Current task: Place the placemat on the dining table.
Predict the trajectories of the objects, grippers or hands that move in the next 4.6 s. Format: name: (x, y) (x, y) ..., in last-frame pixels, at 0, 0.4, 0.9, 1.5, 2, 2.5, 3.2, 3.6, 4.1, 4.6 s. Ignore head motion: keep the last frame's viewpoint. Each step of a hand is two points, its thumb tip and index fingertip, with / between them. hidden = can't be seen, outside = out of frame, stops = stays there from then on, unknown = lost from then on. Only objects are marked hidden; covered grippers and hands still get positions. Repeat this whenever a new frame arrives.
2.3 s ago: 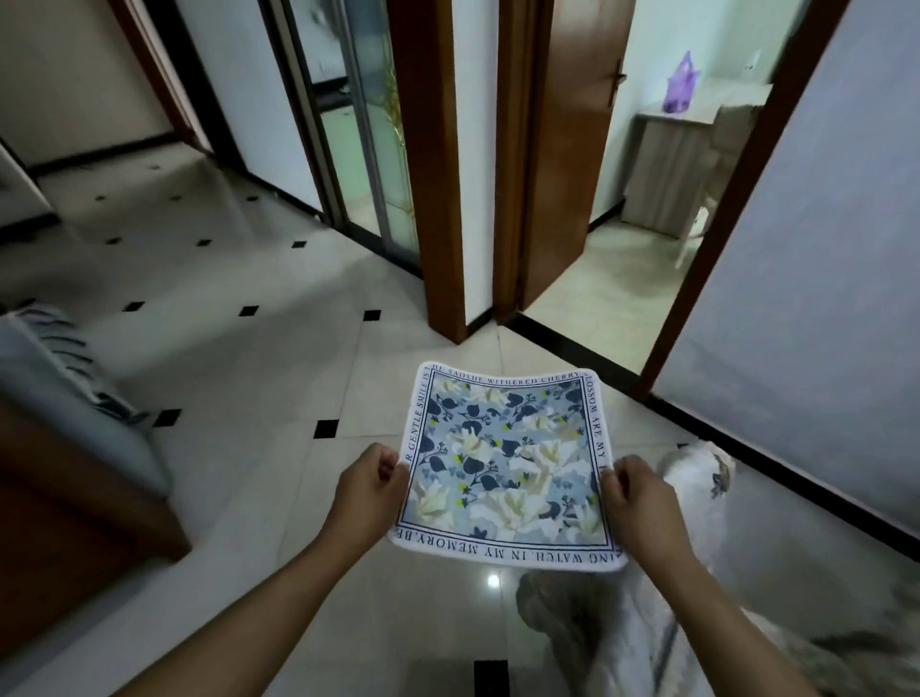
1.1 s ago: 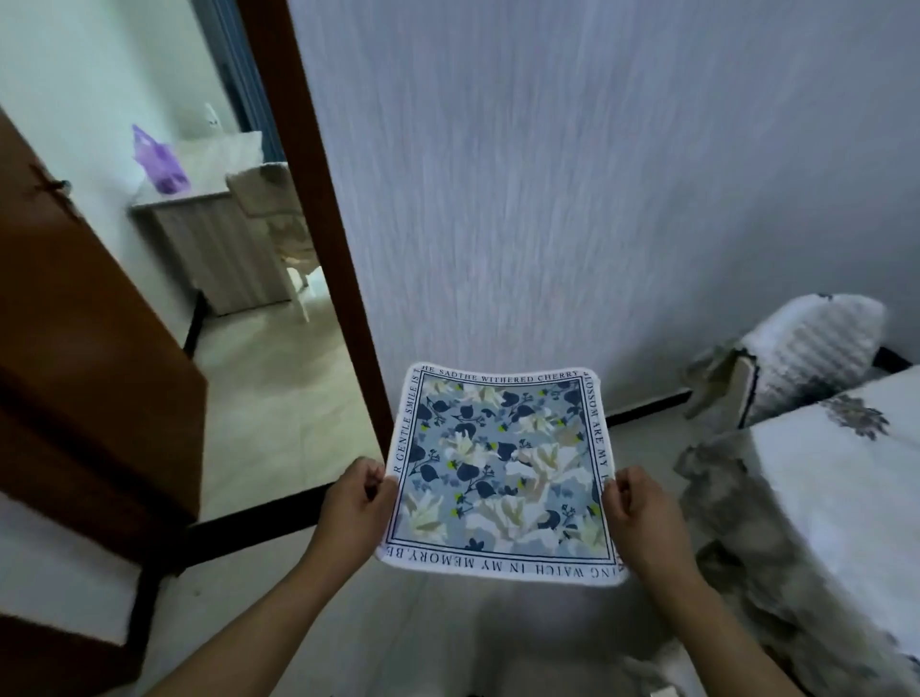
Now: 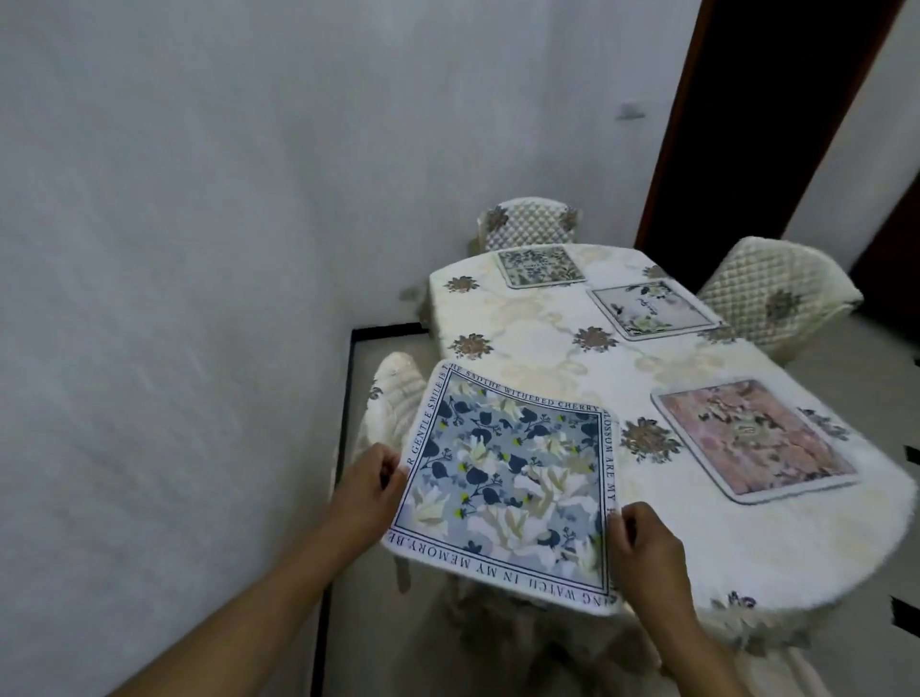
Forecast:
blue floral placemat: (507, 479) (512, 388) (522, 374) (519, 404) (525, 411) stops
left hand: (408, 464)/(400, 477) (440, 352)/(432, 359) (486, 329)/(478, 329) (483, 363)/(477, 362) (489, 401)/(508, 395) (515, 391)/(534, 383) (521, 381)/(537, 374) (472, 390)/(495, 382) (484, 400)/(498, 389) (501, 439)/(506, 423)
right hand: (614, 516)/(618, 535) (579, 434)/(579, 449) (540, 423)/(530, 432) (536, 448)/(527, 453) (488, 405)/(512, 407) (527, 407)/(553, 409) (548, 426)/(578, 427) (468, 448)/(496, 458) (517, 470)/(533, 480) (573, 506)/(591, 517)

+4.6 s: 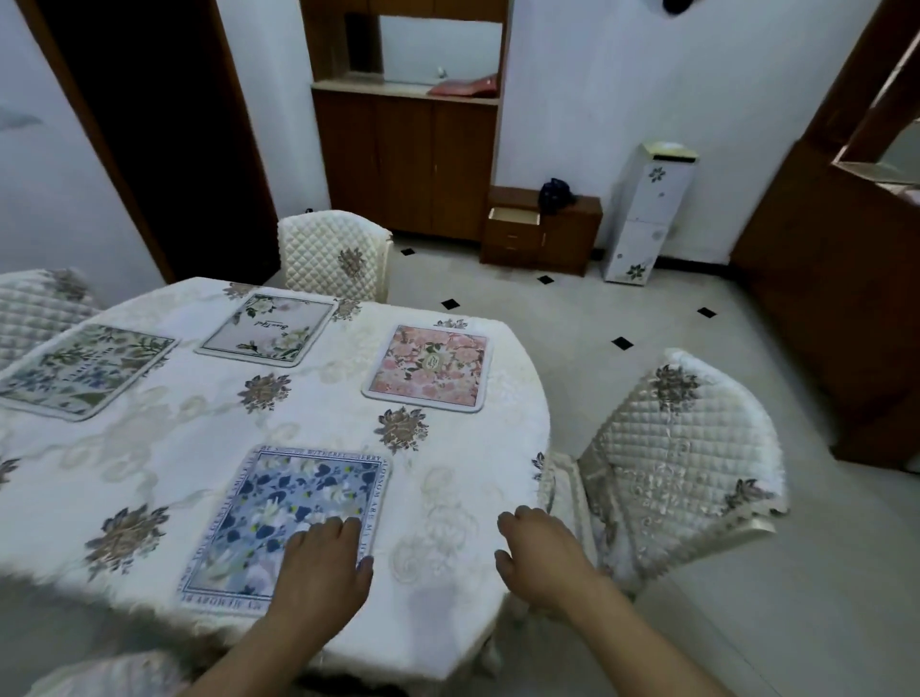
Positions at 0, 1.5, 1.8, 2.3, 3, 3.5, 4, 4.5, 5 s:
left hand: (363, 580)/(350, 560) (730, 373)/(714, 368) (722, 355)/(710, 355) (697, 339)/(682, 343) (612, 296)/(609, 302) (568, 298)/(565, 308) (496, 342)/(488, 354) (487, 355)/(491, 345) (491, 350)/(492, 350)
right hand: (498, 543)/(509, 532) (804, 358)/(802, 357) (788, 335)/(784, 335) (729, 282)/(725, 281) (616, 246)/(609, 247) (550, 236)/(543, 239) (459, 276)/(452, 277) (402, 326)/(389, 327) (405, 321)/(407, 308)

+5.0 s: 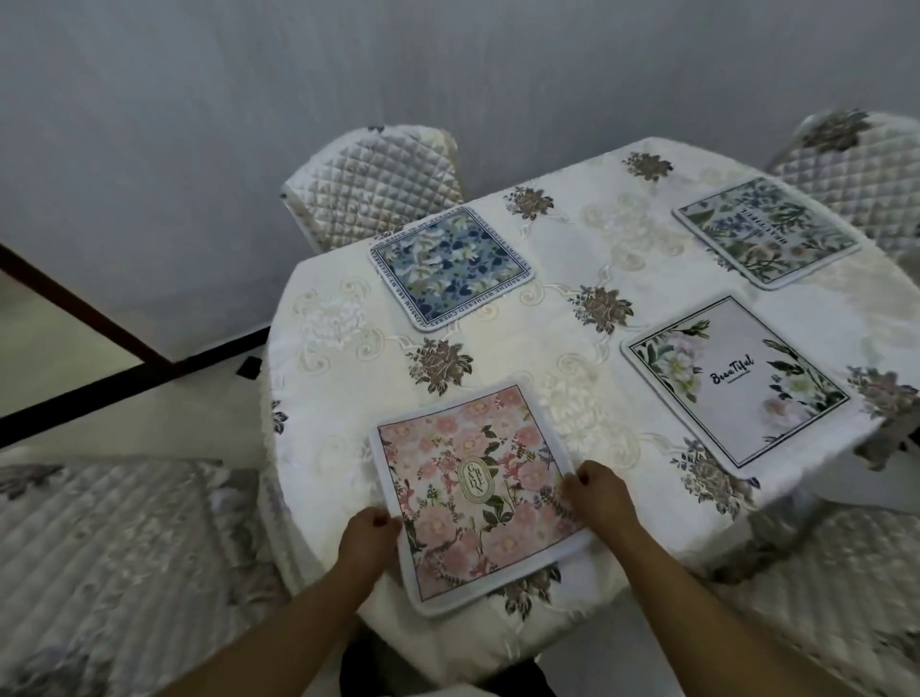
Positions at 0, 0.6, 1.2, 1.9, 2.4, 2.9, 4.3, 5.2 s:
pink floral placemat: (479, 486) (333, 539) (184, 567) (162, 478) (321, 411) (356, 407) (363, 410) (302, 409)
left hand: (397, 519)/(398, 527) (215, 500)/(206, 506) (52, 500)/(61, 495) (106, 387)/(106, 387) (283, 343)/(278, 347) (313, 378)/(332, 359) (349, 364)/(375, 339) (141, 384)/(169, 368)
right hand: (571, 478)/(586, 492) (416, 657)/outside outside (110, 639)/(90, 671) (328, 495)/(307, 514) (335, 468)/(358, 468) (376, 439)/(412, 436) (168, 481)/(173, 483)

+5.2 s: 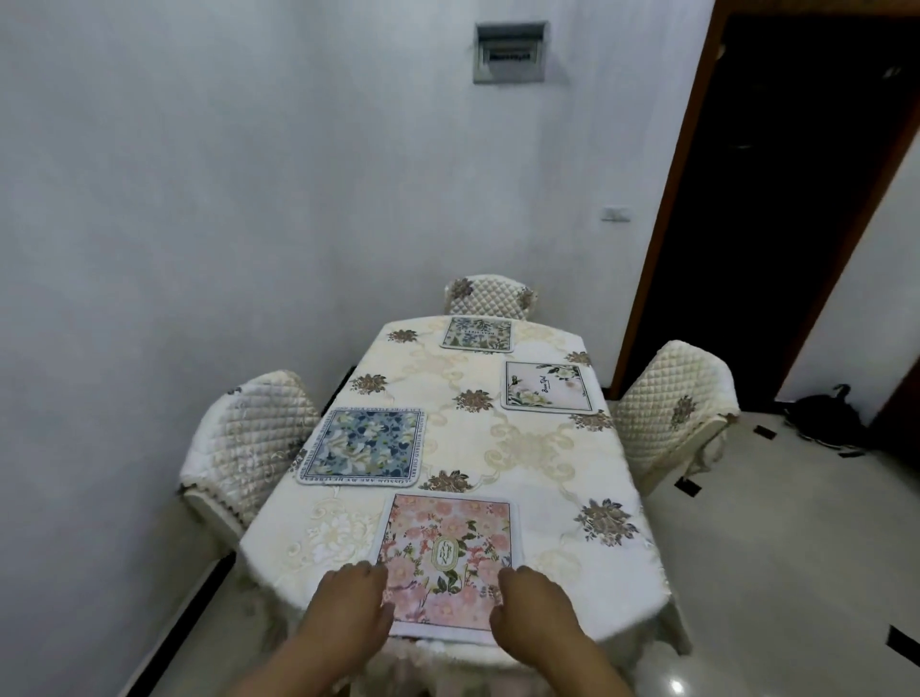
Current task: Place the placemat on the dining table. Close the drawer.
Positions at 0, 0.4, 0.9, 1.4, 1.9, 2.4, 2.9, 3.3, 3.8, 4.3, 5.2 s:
left hand: (394, 598)/(384, 582) (378, 664)/(367, 630) outside outside outside outside outside outside outside outside outside
right hand: (504, 603)/(508, 599) outside/(529, 695) outside unknown

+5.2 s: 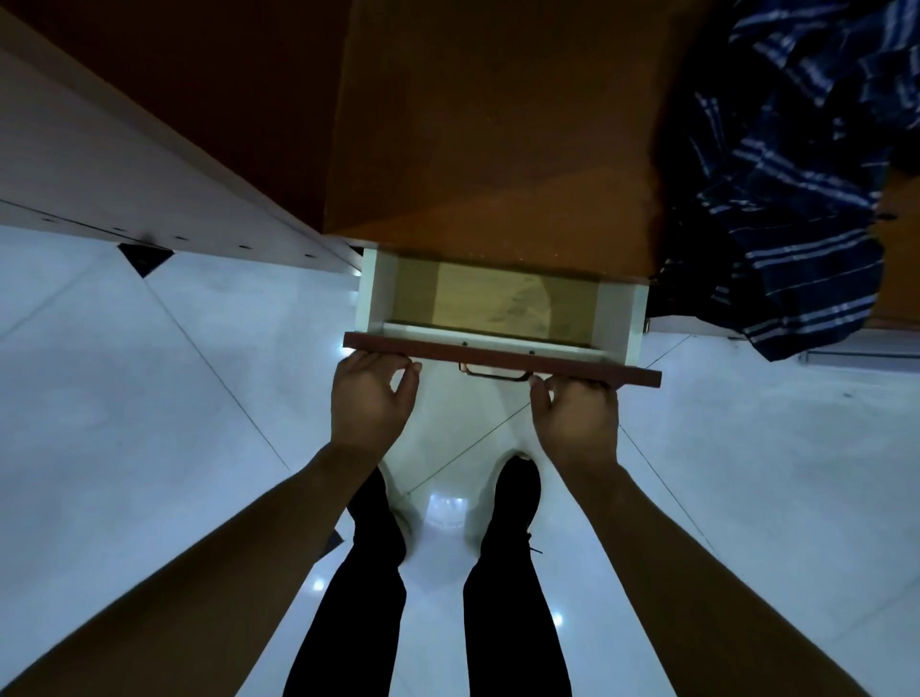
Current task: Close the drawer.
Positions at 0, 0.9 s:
wooden drawer: (500, 316) (501, 277)
left hand: (413, 368)/(407, 372) (439, 273)/(428, 265)
right hand: (539, 377)/(548, 404) (555, 293)/(558, 316)

